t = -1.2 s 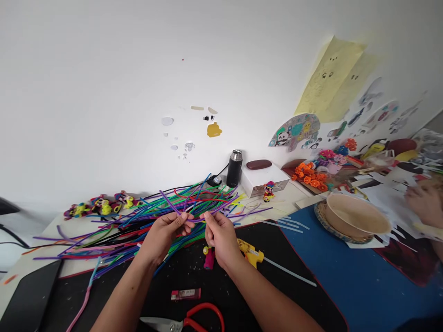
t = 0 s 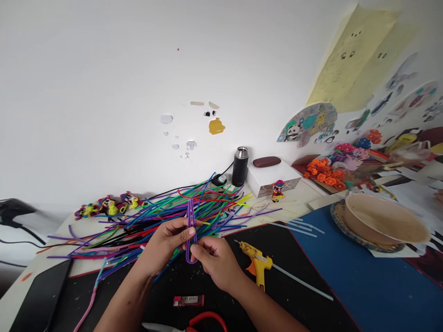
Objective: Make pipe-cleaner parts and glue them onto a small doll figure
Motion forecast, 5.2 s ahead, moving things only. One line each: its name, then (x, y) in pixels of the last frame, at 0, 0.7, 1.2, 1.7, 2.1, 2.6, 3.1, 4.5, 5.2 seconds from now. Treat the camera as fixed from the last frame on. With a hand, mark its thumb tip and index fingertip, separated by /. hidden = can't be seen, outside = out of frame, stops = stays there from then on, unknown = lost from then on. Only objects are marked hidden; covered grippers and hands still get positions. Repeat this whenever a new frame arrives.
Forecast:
purple pipe cleaner: (191, 231) (177, 220) (195, 227) (192, 223) (190, 223) (189, 223) (187, 225) (184, 226) (187, 224)
left hand: (197, 229)/(199, 227) (179, 213)/(178, 214) (200, 224)/(197, 226) (194, 219)/(191, 221) (198, 221)/(193, 223) (197, 222)/(193, 223) (195, 220)/(193, 224) (180, 219)/(180, 223) (183, 218)/(182, 225)
right hand: (190, 245)/(193, 262) (223, 215)/(219, 228) (214, 222)/(209, 225) (205, 234)/(202, 230) (203, 237)/(202, 232) (204, 236)/(204, 249) (203, 238)/(204, 252) (205, 234)/(201, 246) (207, 230)/(203, 239)

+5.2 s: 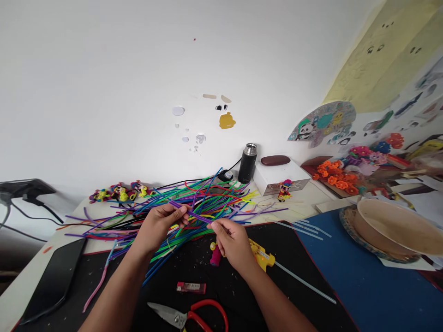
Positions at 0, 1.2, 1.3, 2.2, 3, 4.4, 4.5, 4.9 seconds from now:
purple pipe cleaner: (193, 215) (215, 216) (215, 217) (214, 221) (208, 223) (214, 222) stops
left hand: (190, 209)/(188, 215) (210, 218)/(211, 214) (209, 217)/(210, 213) (212, 225)/(209, 237) (200, 232)/(200, 240) (214, 221)/(210, 241) (214, 221)/(210, 240) (215, 225)/(209, 242)
right hand: (212, 222)/(208, 231) (218, 216)/(217, 223) (219, 216)/(217, 223) (217, 218)/(219, 229) (207, 228)/(204, 235) (217, 218)/(219, 229) stops

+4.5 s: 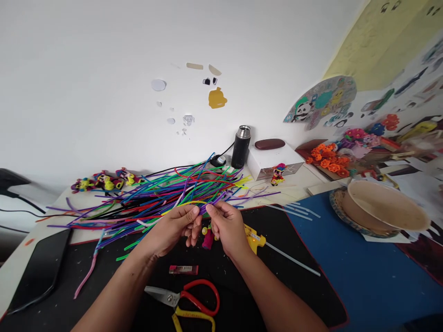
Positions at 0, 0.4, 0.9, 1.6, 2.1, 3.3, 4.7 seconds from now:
purple pipe cleaner: (204, 208) (205, 208) (206, 211) (206, 208) (201, 209) (186, 236) (196, 220)
left hand: (203, 208)/(200, 226) (204, 211)/(199, 228) (206, 215)/(206, 223) (201, 205)/(199, 209) (199, 206)/(195, 209) (195, 230)/(200, 227) (196, 217)/(190, 220)
right hand: (207, 204)/(209, 215) (206, 205)/(208, 216) (207, 205)/(208, 216) (205, 207)/(202, 209) (207, 204)/(202, 211) (182, 239)/(186, 250) (197, 215)/(198, 225)

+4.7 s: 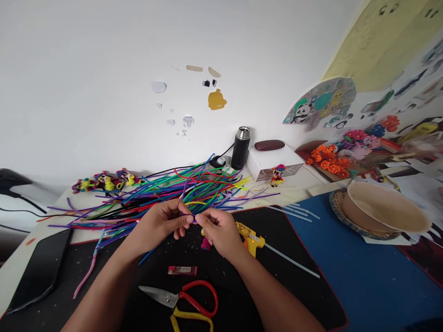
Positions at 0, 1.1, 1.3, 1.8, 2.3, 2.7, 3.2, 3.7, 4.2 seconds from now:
purple pipe cleaner: (195, 220) (168, 197) (168, 198) (167, 195) (145, 191) (152, 192) (171, 194) (183, 199) (182, 202)
red and yellow scissors: (180, 302) (175, 307) (179, 303) (178, 306) (204, 263) (202, 243) (198, 238) stops
left hand: (195, 218)/(189, 221) (171, 201)/(167, 217) (172, 201)/(169, 217) (168, 199)/(166, 217) (144, 192)/(146, 213) (151, 194)/(151, 214) (167, 203)/(171, 207) (168, 216)/(179, 211) (166, 219)/(177, 219)
right hand: (195, 216)/(197, 226) outside/(183, 308) (194, 326)/(188, 301) outside/(184, 307) (205, 269)/(195, 275) (211, 238)/(193, 234) (187, 237)/(191, 228) (181, 235)/(188, 228) (178, 237)/(187, 240)

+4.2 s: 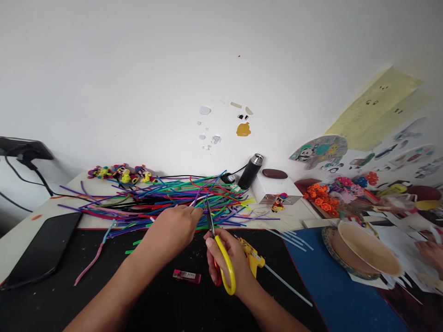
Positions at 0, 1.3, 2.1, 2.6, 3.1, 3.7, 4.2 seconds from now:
purple pipe cleaner: (204, 207) (207, 219) (217, 231) (218, 232) (217, 236) (216, 240) (221, 239)
red and yellow scissors: (215, 243) (175, 290) stops
left hand: (189, 220)/(196, 222) (210, 219)/(197, 234) (211, 233)/(216, 234) (214, 229)/(215, 239) (215, 235)/(211, 247) (219, 236)/(206, 246) (223, 234)/(210, 247)
right hand: (206, 237)/(204, 243) (207, 232)/(204, 241) (220, 223)/(220, 238) (222, 227)/(220, 241) (218, 234)/(217, 246) (221, 235)/(219, 249) (227, 235)/(222, 248)

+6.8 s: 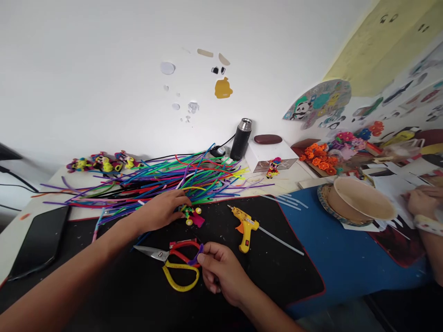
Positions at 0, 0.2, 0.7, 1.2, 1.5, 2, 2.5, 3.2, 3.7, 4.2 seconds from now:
purple pipe cleaner: (197, 255) (194, 248) (187, 225) (187, 226) (189, 215) (188, 216) (195, 221) (201, 217) (198, 218) (198, 222)
small doll figure with magenta base and yellow beads: (192, 216) (186, 218) (181, 219) (181, 217) (186, 214) stops
left hand: (184, 212)/(192, 208) (179, 213)/(188, 210) (177, 214)/(188, 210) (176, 210)/(190, 202) (181, 216)/(185, 209) (185, 217)/(185, 220) (190, 220)/(192, 220) (199, 218)/(198, 220) (196, 221)/(196, 218) (195, 223)/(194, 223)
right hand: (197, 255)/(201, 262) (194, 245)/(201, 251) (185, 224)/(195, 228) (186, 224)/(194, 229) (189, 215)/(196, 222) (193, 212)/(194, 218) (201, 214)/(200, 220) (204, 214)/(201, 218) (200, 218)/(199, 221) (203, 217)/(199, 223)

